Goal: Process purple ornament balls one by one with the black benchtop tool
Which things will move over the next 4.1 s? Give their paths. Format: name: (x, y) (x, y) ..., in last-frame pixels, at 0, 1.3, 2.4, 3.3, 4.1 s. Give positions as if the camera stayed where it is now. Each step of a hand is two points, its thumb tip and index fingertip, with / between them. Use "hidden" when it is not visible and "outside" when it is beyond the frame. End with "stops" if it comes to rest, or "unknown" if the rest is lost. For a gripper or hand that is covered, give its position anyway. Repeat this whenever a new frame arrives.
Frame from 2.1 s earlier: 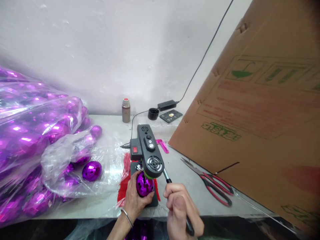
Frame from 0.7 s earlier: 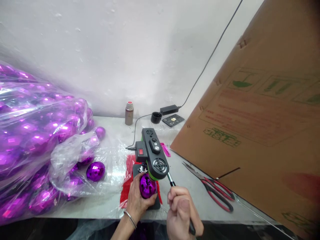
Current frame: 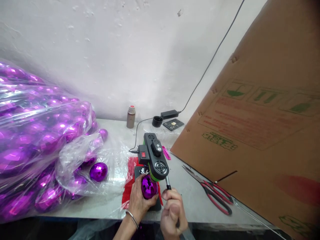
purple faceted ornament ball: (98, 172) (110, 169) (144, 187) (136, 179) (148, 188)
black lever handle of the benchtop tool: (173, 204) (184, 200) (189, 196) stops
left hand: (153, 193)/(145, 176) (114, 168)/(107, 160) (148, 195)/(137, 175) (133, 176)/(130, 172) (151, 193)/(142, 176)
right hand: (178, 203)/(166, 213) (181, 189)/(175, 207) (184, 182)/(179, 201) (184, 184)/(180, 204) (183, 186)/(178, 202)

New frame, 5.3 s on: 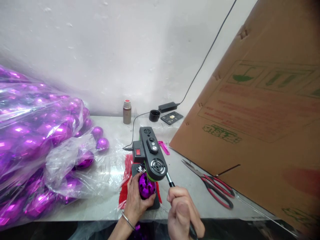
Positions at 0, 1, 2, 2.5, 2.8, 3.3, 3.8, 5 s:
purple faceted ornament ball: (102, 145) (102, 145) (102, 145) (106, 153) (109, 159) (114, 181) (130, 185) (147, 186)
black lever handle of the benchtop tool: (182, 207) (174, 210) hidden hidden hidden (180, 205) (186, 200) (187, 202)
left hand: (149, 192)/(141, 174) (148, 191)/(141, 174) (128, 196)/(130, 184) unknown
right hand: (180, 199)/(171, 216) (175, 205)/(166, 218) unknown

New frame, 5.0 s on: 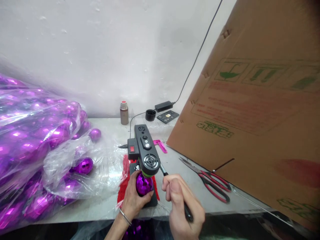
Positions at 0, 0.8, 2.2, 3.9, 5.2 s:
purple faceted ornament ball: (84, 166) (84, 166) (84, 166) (103, 170) (125, 194)
black lever handle of the benchtop tool: (178, 194) (174, 199) (171, 198) (173, 197) (169, 182)
left hand: (149, 191)/(141, 172) (150, 192)/(141, 172) (151, 193)/(142, 172) (99, 162)/(105, 163) (132, 203)/(117, 180)
right hand: (173, 181)/(166, 198) (174, 192)/(166, 211) (174, 193)/(164, 212) (169, 184)/(165, 203) (159, 188)/(164, 177)

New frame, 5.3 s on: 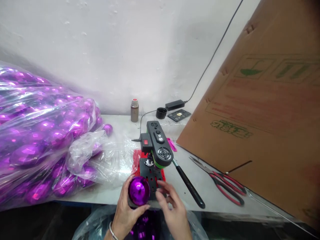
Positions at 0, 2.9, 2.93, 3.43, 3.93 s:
large clear plastic bag of purple balls: (47, 137) outside outside outside outside
left hand: (145, 203)/(132, 178) (46, 159)/(27, 166) unknown
right hand: (158, 191)/(157, 183) (80, 170)/(71, 168) (77, 171)/(68, 172) (74, 182)/(70, 175) (74, 194)/(74, 183)

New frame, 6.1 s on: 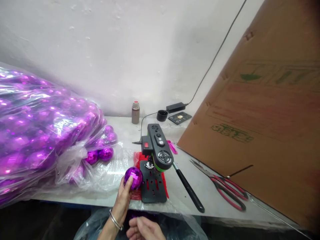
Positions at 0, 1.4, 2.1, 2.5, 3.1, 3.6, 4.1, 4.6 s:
purple faceted ornament ball: (134, 179) (148, 179) (146, 180) (154, 182) stops
black lever handle of the benchtop tool: (189, 188) (189, 188) (193, 186) (193, 185) (192, 187) (188, 193) (188, 196) (186, 196)
left hand: (131, 175)/(133, 172) (152, 186)/(141, 168) (148, 184)/(138, 168) (155, 190)/(146, 171) stops

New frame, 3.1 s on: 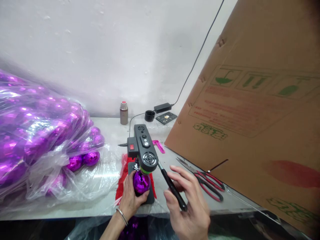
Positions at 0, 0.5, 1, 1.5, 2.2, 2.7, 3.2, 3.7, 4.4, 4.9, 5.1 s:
purple faceted ornament ball: (142, 182) (142, 183) (143, 183) (143, 182) (139, 203) hidden hidden hidden hidden hidden hidden
purple faceted ornament ball: (91, 158) (91, 158) (91, 158) (91, 158) (91, 158) (91, 158) (93, 155) (111, 175) (138, 182) (142, 182) (142, 183)
black lever handle of the benchtop tool: (173, 188) (171, 194) (171, 197) (170, 196) (172, 191) (170, 191) (169, 188) (172, 186) (173, 187) stops
left hand: (145, 189)/(135, 172) (146, 191)/(136, 173) (146, 191)/(137, 173) (145, 191)/(137, 172) (142, 218)/(132, 191) unknown
right hand: (168, 186)/(166, 177) (167, 184)/(160, 197) (166, 185)/(159, 199) (165, 186)/(159, 198) (168, 175)/(163, 194) (164, 179)/(162, 197) (164, 177)/(161, 194) (166, 168)/(163, 190) (166, 172)/(161, 190) stops

